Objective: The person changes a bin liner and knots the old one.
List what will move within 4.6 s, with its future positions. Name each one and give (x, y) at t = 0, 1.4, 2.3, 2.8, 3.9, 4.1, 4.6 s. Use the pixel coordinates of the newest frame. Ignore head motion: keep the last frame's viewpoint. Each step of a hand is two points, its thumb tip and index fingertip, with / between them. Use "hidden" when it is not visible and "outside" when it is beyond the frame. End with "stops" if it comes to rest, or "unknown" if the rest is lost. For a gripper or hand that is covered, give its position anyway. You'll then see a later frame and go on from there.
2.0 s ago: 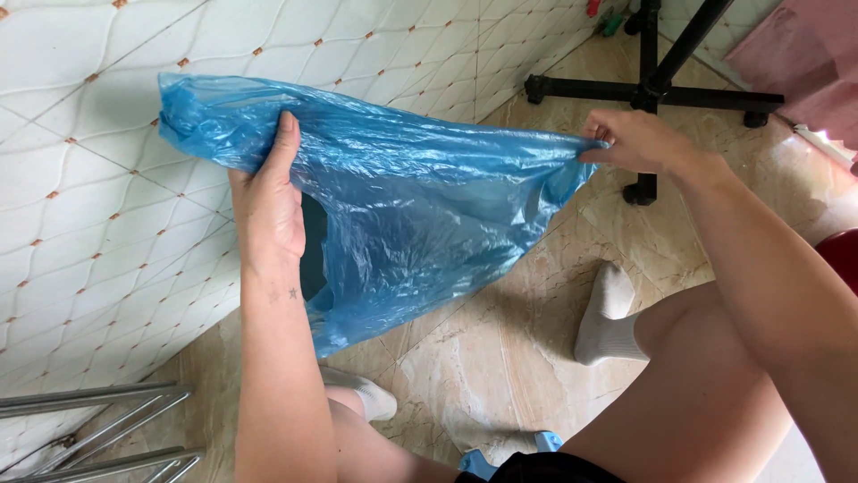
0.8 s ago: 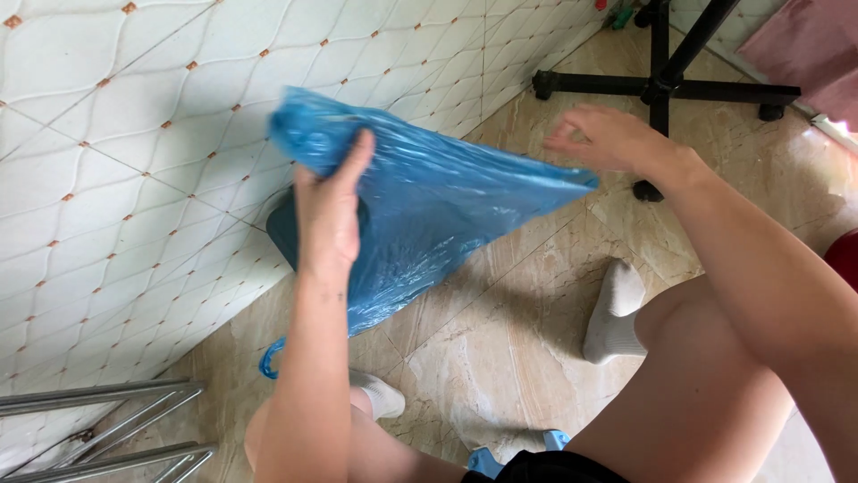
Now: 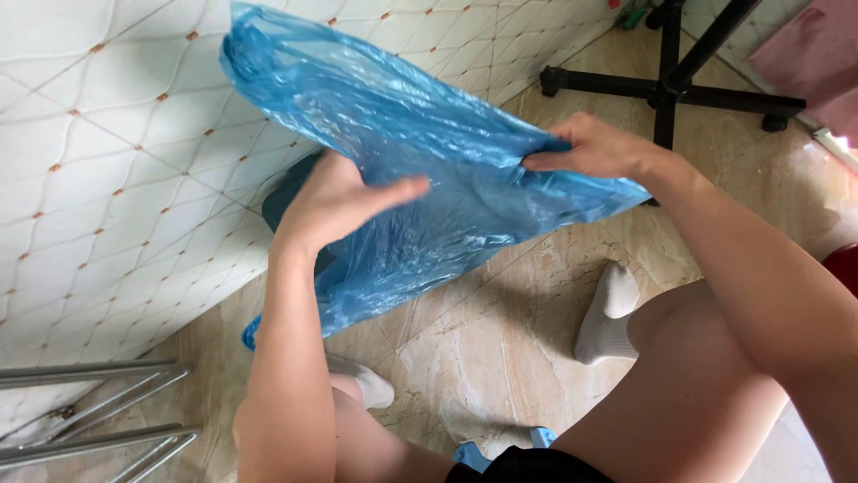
blue plastic bag: (436, 188) (176, 301) (163, 314) (179, 325) (162, 304) stops
teal pedal bin lid: (288, 204) (288, 204) (288, 204) (288, 204) (335, 198) (333, 186) (272, 112)
left hand: (413, 175)/(377, 124) (98, 330)/(95, 313) (122, 324)/(37, 289) (172, 276)/(61, 290) (288, 206)/(305, 222) (256, 194)/(286, 210) (167, 173)/(218, 159)
right hand: (527, 168)/(519, 165) (215, 228)/(220, 224) (191, 236)/(192, 212) (231, 194)/(218, 171) (370, 154)/(391, 162) (372, 113)/(397, 140) (346, 93)/(335, 75)

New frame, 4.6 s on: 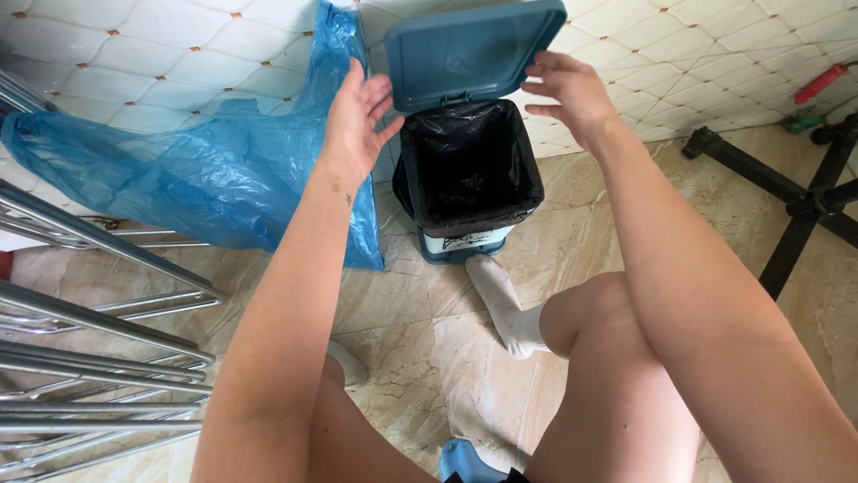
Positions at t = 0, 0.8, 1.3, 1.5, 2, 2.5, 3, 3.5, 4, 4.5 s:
black plastic bin liner: (469, 166) (478, 177) (480, 172) (478, 171) (481, 173) (484, 168) (493, 171) (505, 170) (493, 170) (508, 161)
left hand: (349, 60)/(386, 72) (398, 137)/(422, 150) (403, 118)/(405, 151) (402, 116)/(412, 136) (421, 133)/(410, 135) (432, 127)/(423, 130) (458, 154)/(453, 143) (430, 169)/(435, 135) (436, 211)/(419, 204) (493, 207)/(507, 166)
right hand: (544, 75)/(536, 53) (521, 114)/(509, 123) (516, 89)/(509, 123) (519, 94)/(518, 113) (516, 118)/(522, 124) (519, 120)/(528, 121) (527, 111)/(542, 122) (552, 117)/(578, 101) (565, 177)/(587, 170) (578, 160)/(583, 169)

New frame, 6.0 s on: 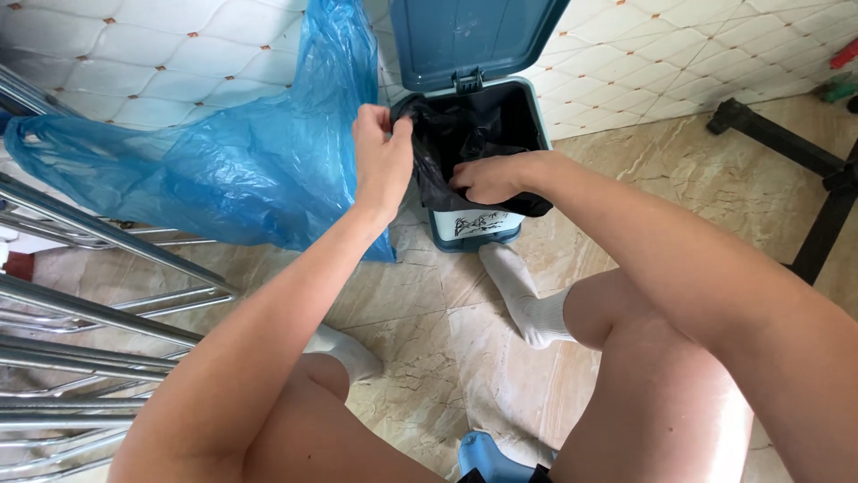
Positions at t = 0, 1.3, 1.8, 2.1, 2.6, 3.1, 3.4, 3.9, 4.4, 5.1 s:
teal pedal bin lid: (472, 36) (497, 43) (516, 71) (525, 126) (524, 151) (573, 152) stops
black plastic bin liner: (463, 150) (602, 104) (704, 147) (762, 171) (856, 210) (826, 218) (800, 209) (788, 218) (738, 211) (650, 160)
left hand: (407, 116)/(395, 123) (492, 33)/outside (469, 91)/(489, 43) (465, 168)/(496, 143) (476, 229)/(503, 201) (587, 268)/(616, 236) (602, 267)/(625, 228) (682, 275)/(664, 199) (746, 150)/(747, 126) (666, 49)/(663, 40)
right hand: (474, 193)/(452, 194) outside unknown

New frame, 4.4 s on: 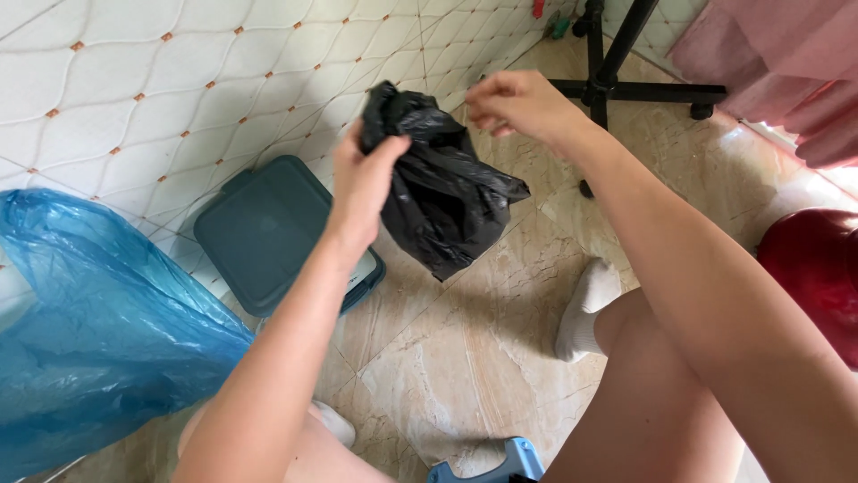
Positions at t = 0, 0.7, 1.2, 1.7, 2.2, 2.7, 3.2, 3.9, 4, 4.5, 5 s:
black plastic bin liner: (440, 181) (378, 167) (380, 190) (402, 187) (421, 187) (438, 169) (428, 225) (458, 279) (454, 277) (450, 273) (426, 264)
left hand: (404, 139)/(399, 117) (263, 112)/(268, 101) (356, 124)/(357, 114) (327, 115)/(338, 102) (363, 137)/(336, 85) (362, 138)/(359, 136) (329, 141)/(351, 151) (397, 179)/(406, 172) (407, 184)/(409, 186) (402, 159)/(428, 199) (418, 171)/(433, 216)
right hand: (480, 104)/(470, 101) (542, 182)/(539, 184) (400, 170)/(394, 118) (441, 103)/(427, 95) (482, 42)/(466, 42) (553, 49)/(536, 44) (517, 119)/(492, 112) (489, 104)/(461, 124) (467, 121)/(455, 148) (429, 193)/(441, 176) (450, 137)/(444, 134)

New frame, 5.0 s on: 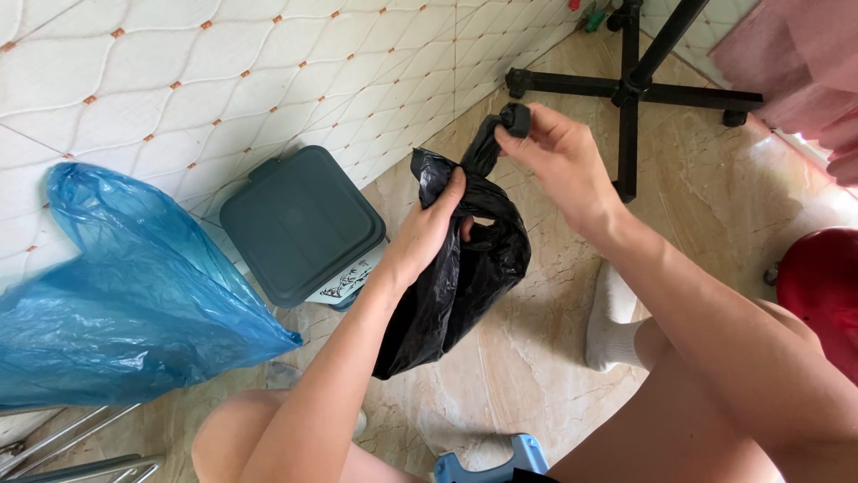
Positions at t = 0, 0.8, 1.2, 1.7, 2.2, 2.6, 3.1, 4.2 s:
black plastic bin liner: (459, 268) (468, 260) (495, 279) (479, 238) (506, 237) (525, 210) (498, 197) (522, 249)
left hand: (459, 171)/(469, 217) (463, 165)/(468, 176) (477, 169)/(480, 206) (477, 186)/(471, 160) (483, 198)/(476, 192) (505, 231)/(490, 237) (525, 264)/(517, 268) (464, 185)/(477, 209)
right hand: (499, 138)/(491, 134) (478, 211)/(479, 179) (494, 181)/(509, 168) (487, 172)/(481, 185) (509, 133)/(503, 146) (523, 130)/(535, 142) (527, 127)/(541, 130) (484, 135)/(491, 133)

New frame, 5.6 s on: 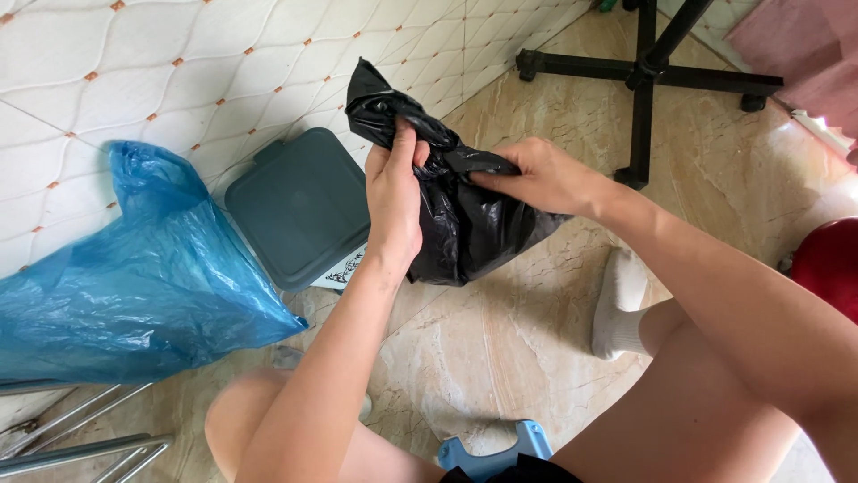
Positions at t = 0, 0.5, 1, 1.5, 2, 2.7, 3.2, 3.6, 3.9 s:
black plastic bin liner: (472, 215) (496, 247) (514, 241) (523, 255) (488, 253) (505, 270) (500, 262) (496, 280) (509, 254)
left hand: (400, 122)/(417, 135) (493, 185)/(468, 169) (492, 166)/(492, 175) (447, 144)/(465, 168) (464, 156)/(468, 159) (462, 186)/(453, 166) (449, 177)/(443, 157) (479, 187)/(463, 149) (492, 175)/(498, 155)
right hand: (478, 183)/(478, 181) (476, 150)/(477, 141) (471, 139)/(464, 118) (479, 128)/(472, 119) (489, 170)/(480, 137) (481, 182)/(470, 156) (471, 171)/(463, 145) (480, 153)/(475, 171) (503, 126)/(509, 125)

